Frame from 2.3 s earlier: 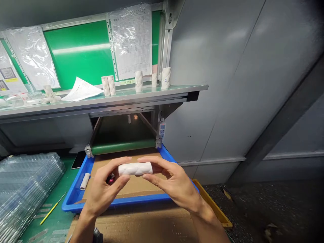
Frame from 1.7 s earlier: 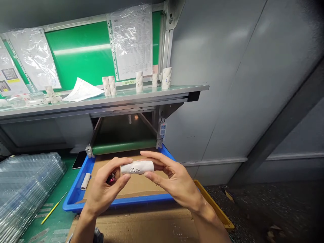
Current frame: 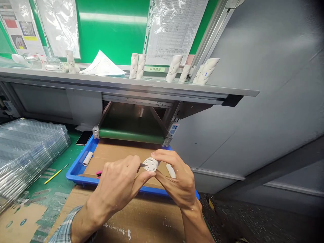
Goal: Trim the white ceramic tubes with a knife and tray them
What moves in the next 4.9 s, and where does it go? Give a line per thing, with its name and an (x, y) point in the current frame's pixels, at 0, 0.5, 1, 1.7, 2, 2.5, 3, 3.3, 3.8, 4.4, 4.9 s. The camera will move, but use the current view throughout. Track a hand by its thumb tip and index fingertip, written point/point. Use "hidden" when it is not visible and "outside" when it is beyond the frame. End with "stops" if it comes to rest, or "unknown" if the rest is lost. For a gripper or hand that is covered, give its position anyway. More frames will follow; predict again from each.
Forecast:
pink-handled knife: (122, 169) (130, 164) (120, 164) (118, 167) (120, 167) (128, 164) (130, 161) (129, 172) (130, 162) (122, 163) (119, 163)
left hand: (151, 169)/(136, 174) (148, 165)/(141, 168) (151, 172)/(133, 169) (149, 172)/(133, 171) (148, 170)/(135, 173) (153, 172)/(142, 161) (138, 161)/(145, 151) (147, 172)/(151, 157) (145, 167)/(142, 155) (140, 165)/(147, 154) (139, 164)/(146, 155)
right hand: (150, 163)/(152, 159) (147, 167)/(147, 152) (146, 169)/(141, 157) (148, 170)/(141, 159) (148, 169)/(143, 156) (141, 170)/(144, 158) (149, 166)/(150, 151) (147, 171)/(151, 158) (143, 165)/(146, 153) (148, 166)/(148, 155) (150, 166)/(145, 156)

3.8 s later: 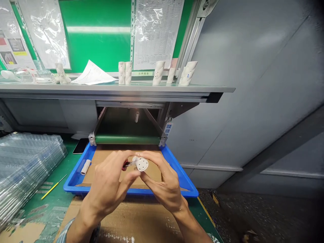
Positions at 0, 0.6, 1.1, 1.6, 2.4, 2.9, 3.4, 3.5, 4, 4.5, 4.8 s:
white ceramic tube: (141, 163) (145, 165) (143, 164) (143, 165) (146, 159) (150, 160) (141, 169) (141, 169) (141, 168) (148, 161) (142, 173)
pink-handled knife: (125, 166) (117, 168) (114, 169) (114, 170) (127, 184) (125, 163) (115, 171) (115, 171) (115, 174) (131, 187) (126, 194)
left hand: (139, 170)/(136, 158) (135, 168)/(141, 157) (133, 168)/(140, 157) (132, 166)/(139, 157) (141, 170)/(139, 161) (131, 160)/(129, 164) (150, 178)/(125, 175) (149, 177)/(125, 175) (145, 173)/(125, 182) (144, 175)/(144, 160) (147, 179)/(142, 168)
right hand: (139, 168)/(140, 156) (144, 169)/(142, 158) (146, 168)/(139, 158) (146, 168)/(138, 159) (153, 164)/(149, 142) (144, 164)/(145, 149) (139, 174)/(134, 157) (140, 174)/(134, 157) (141, 172)/(136, 158) (155, 152)/(147, 151) (141, 154)/(138, 162)

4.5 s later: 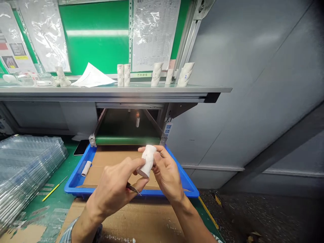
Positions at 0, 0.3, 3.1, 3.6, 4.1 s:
white ceramic tube: (147, 161) (141, 174) hidden hidden hidden
pink-handled knife: (131, 187) (125, 194) hidden (127, 172) (123, 167)
white ceramic tube: (138, 122) (138, 122) (115, 140) (150, 162) (147, 159)
left hand: (143, 175)/(143, 160) (146, 179)/(141, 169) unknown
right hand: (154, 152)/(146, 151) (140, 154)/(138, 163) (115, 148)/(118, 138) (155, 168)/(151, 156) (152, 165)/(149, 152)

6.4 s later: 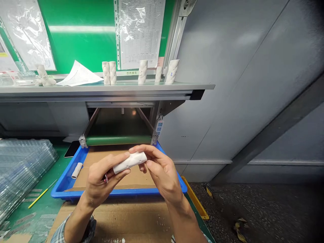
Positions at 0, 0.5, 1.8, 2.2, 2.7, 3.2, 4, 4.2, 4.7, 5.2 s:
pink-handled knife: (106, 178) (106, 178) (99, 172) (99, 173) (100, 172) (107, 174) (106, 175) (110, 173) (98, 169) (98, 173)
white ceramic tube: (130, 162) (130, 162) (130, 161) (130, 162) (130, 161) (129, 158) (130, 157) (123, 161) (125, 162) (125, 165)
left hand: (127, 170)/(128, 156) (127, 170)/(129, 157) (125, 167)/(121, 157) (126, 168)/(122, 160) (125, 168)/(123, 162) (124, 164)/(122, 154) (120, 163)/(121, 156) (124, 163)/(120, 160) (123, 169)/(116, 167) (124, 171)/(114, 174)
right hand: (144, 159)/(136, 152) (143, 159)/(136, 153) (135, 163)/(130, 151) (135, 164)/(130, 151) (136, 162)/(132, 150) (134, 163)/(134, 148) (133, 161)/(131, 150) (126, 164)/(123, 154) (127, 167)/(121, 155) (128, 169)/(120, 158)

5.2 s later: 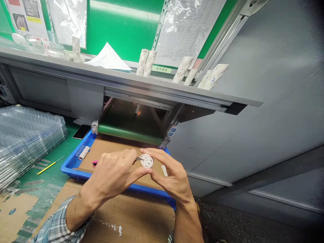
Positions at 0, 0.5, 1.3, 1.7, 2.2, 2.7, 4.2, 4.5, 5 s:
white ceramic tube: (146, 161) (146, 161) (147, 163) (147, 162) (148, 160) (149, 160) (152, 159) stops
left hand: (150, 167)/(132, 166) (149, 167)/(134, 167) (149, 171)/(131, 171) (149, 169)/(132, 169) (149, 166)/(132, 169) (149, 167)/(134, 172) (141, 160)/(151, 149) (142, 159)/(149, 148) (144, 162)/(147, 147)
right hand: (146, 165)/(143, 153) (148, 167)/(144, 154) (149, 170)/(144, 156) (149, 168)/(147, 155) (146, 161)/(150, 154) (149, 161)/(153, 157) (148, 158)/(155, 153) (148, 158)/(156, 152) (151, 155)/(156, 153)

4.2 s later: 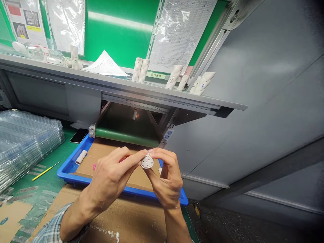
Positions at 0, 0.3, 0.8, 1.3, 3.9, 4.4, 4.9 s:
pink-handled knife: (120, 162) (119, 161) (117, 167) (111, 172) hidden (114, 147) (97, 139)
left hand: (137, 162)/(146, 151) (137, 161)/(144, 150) (139, 164)/(142, 150) (132, 162)/(135, 149) unknown

